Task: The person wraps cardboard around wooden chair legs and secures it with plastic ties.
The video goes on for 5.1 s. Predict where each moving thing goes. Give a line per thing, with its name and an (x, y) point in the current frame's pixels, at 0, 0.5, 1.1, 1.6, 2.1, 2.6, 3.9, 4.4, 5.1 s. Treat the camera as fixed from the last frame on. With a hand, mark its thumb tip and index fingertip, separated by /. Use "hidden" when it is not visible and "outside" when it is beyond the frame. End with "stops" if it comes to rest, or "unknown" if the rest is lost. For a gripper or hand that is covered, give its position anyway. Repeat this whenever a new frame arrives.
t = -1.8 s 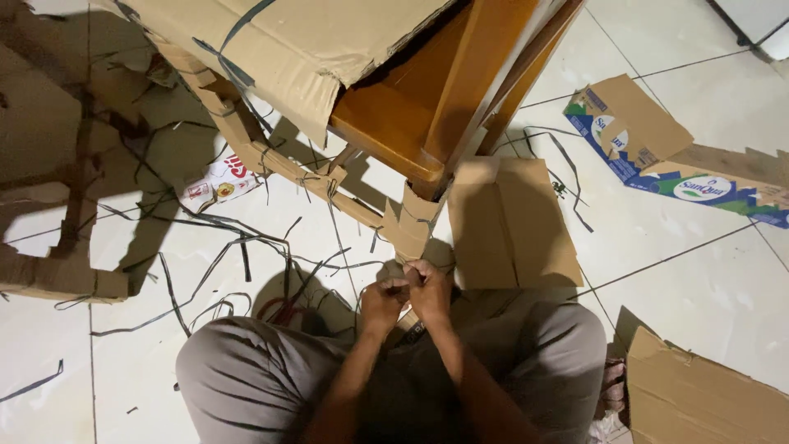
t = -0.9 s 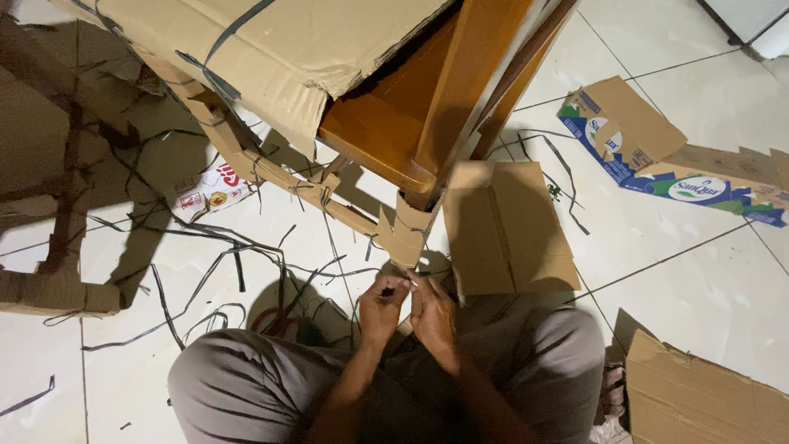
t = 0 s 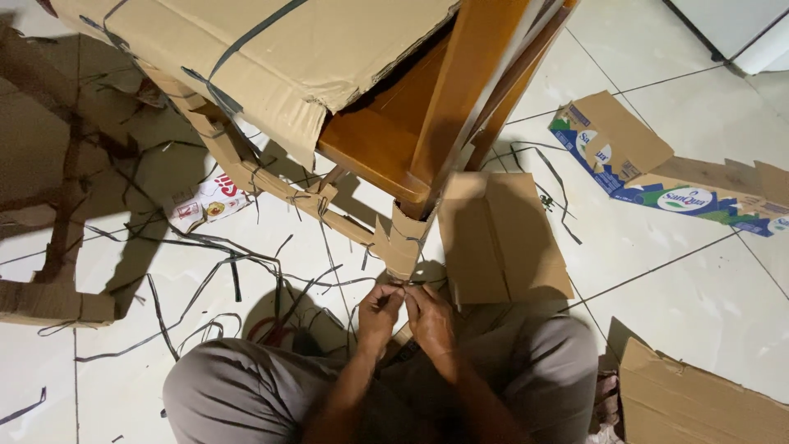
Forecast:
left hand: (402, 294)/(403, 295) (390, 286)/(392, 286) (394, 290)/(390, 284) (401, 296)/(401, 298) (387, 286)/(393, 289) (394, 281)/(397, 289) (381, 274)/(386, 277) stops
right hand: (407, 298)/(399, 292) (409, 292)/(406, 291) (408, 294)/(401, 289) (407, 292)/(403, 290) (413, 289)/(409, 289) (418, 292)/(414, 285) (416, 281)/(419, 281) (420, 288)/(409, 285) (414, 298)/(407, 283)

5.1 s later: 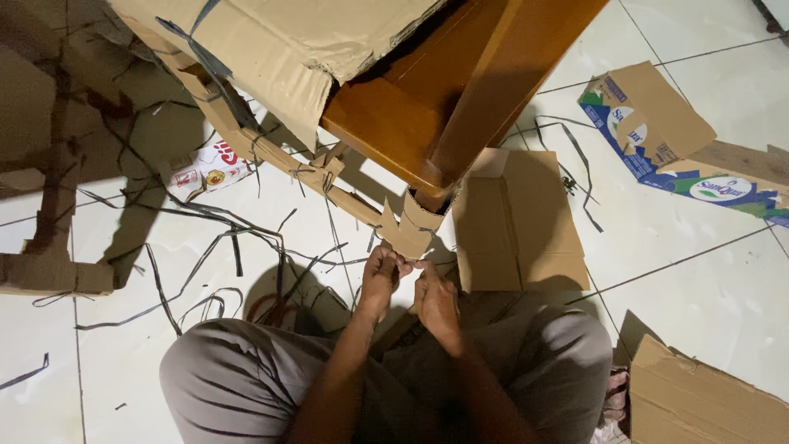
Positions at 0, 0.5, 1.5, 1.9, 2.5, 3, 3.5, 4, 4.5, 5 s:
left hand: (390, 255)/(394, 258) (389, 255)/(393, 258) (396, 268)/(403, 274) (400, 268)/(404, 275) (389, 259)/(396, 266) (394, 264)/(401, 271) (402, 274)/(405, 281) (403, 270)/(405, 279) (406, 266)/(408, 274) (405, 266)/(407, 267)
right hand: (421, 283)/(414, 267) (413, 279)/(406, 284) (419, 267)/(418, 268) (418, 270)/(417, 271) (424, 276)/(415, 272) (421, 275)/(417, 267) (419, 278)/(405, 266) (411, 274)/(405, 269) stops

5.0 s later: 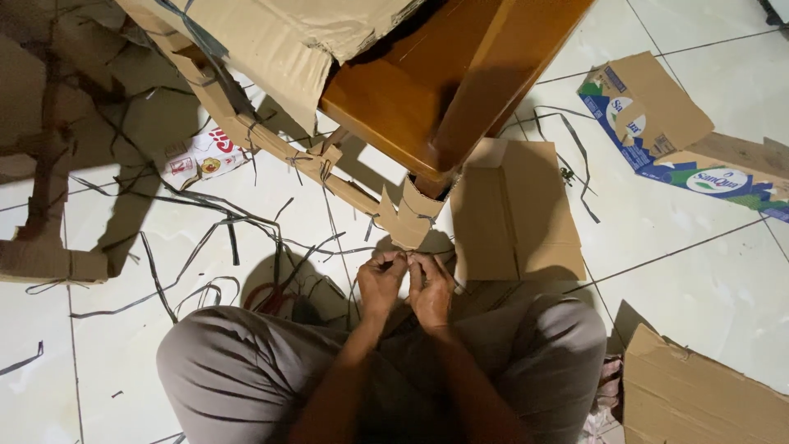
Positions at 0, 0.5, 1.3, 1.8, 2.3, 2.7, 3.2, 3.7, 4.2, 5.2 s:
black plastic tie: (407, 253) (407, 252) (405, 253) (406, 252) (408, 251) (407, 252) (414, 251) (416, 250) (416, 250) (424, 254)
left hand: (402, 257)/(403, 258) (404, 257)/(407, 261) (400, 256)/(400, 258) (398, 255)/(401, 258) (404, 261)/(406, 255) (401, 258)/(404, 255) (402, 254)/(401, 254) (402, 253)/(400, 256) (399, 250)/(399, 252) (434, 239)/(385, 205)
right hand: (410, 261)/(408, 259) (411, 260)/(408, 256) (409, 263)/(406, 258) (412, 261)/(406, 256) (411, 260)/(408, 255) (411, 261)/(407, 256) (418, 265)/(415, 259) (419, 262)/(418, 259) (419, 262)/(418, 261) (425, 266)/(424, 266)

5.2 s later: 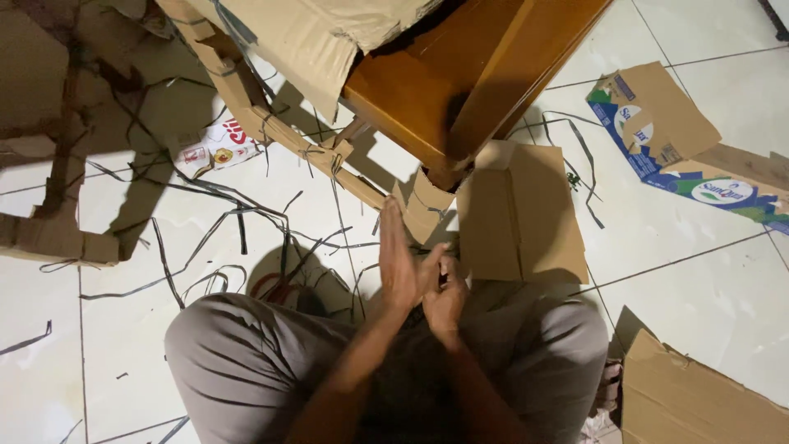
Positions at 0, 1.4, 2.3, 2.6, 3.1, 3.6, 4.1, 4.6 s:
black plastic tie: (432, 253) (388, 258) (397, 276) (402, 269) (412, 257) (401, 251) (412, 243) (408, 250)
left hand: (444, 238)/(397, 202) (367, 238)/(364, 225) (391, 280)/(393, 282) (371, 255)/(379, 252) (400, 257)/(391, 220) (382, 222)/(383, 203) (389, 193)/(391, 198) (387, 234)/(390, 238)
right hand: (433, 265)/(431, 264) (409, 281)/(416, 275) (416, 268)/(405, 264) (419, 276)/(414, 278) (492, 225)/(490, 227) (449, 186)/(452, 185) (454, 191)/(455, 190) (446, 226)/(445, 226)

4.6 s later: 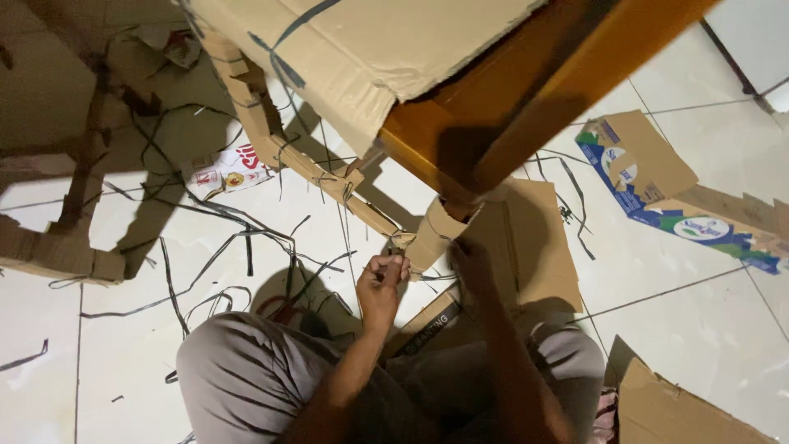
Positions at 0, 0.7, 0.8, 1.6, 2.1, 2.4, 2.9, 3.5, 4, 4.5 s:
black plastic tie: (415, 271) (421, 267) (421, 266) (419, 263) (425, 270) (424, 268) (423, 265) (426, 268) (432, 274) (442, 273)
left hand: (399, 257)/(402, 260) (424, 279)/(428, 279) (426, 280)/(428, 278) (429, 292)/(428, 289) (418, 275)/(419, 268) (411, 269)/(421, 269) (416, 270)/(423, 266) (418, 277)/(419, 280) (394, 261)/(400, 265) (406, 254)/(413, 264)
right hand: (450, 247)/(448, 247) (424, 301)/(421, 297) (424, 305)/(421, 297) (422, 273)/(420, 267) (430, 279)/(426, 276) (433, 275)/(430, 274) (425, 276)/(425, 274) (442, 271)/(435, 272) (460, 271)/(459, 268) (490, 254)/(486, 260)

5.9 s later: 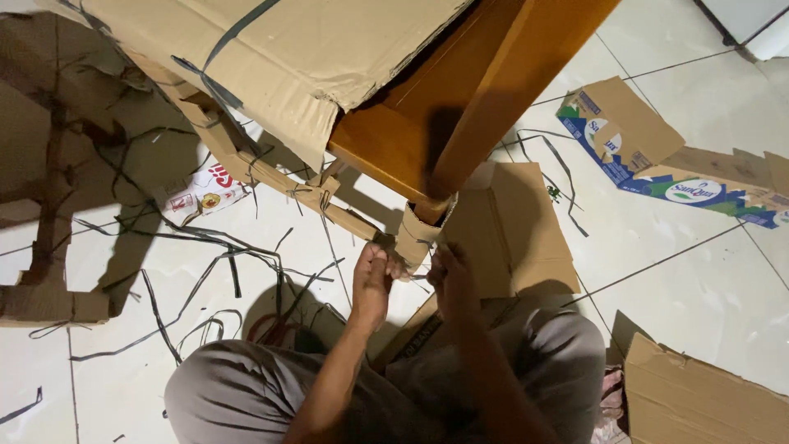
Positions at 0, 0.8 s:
right hand: (440, 246)/(445, 251) (442, 237)/(441, 232)

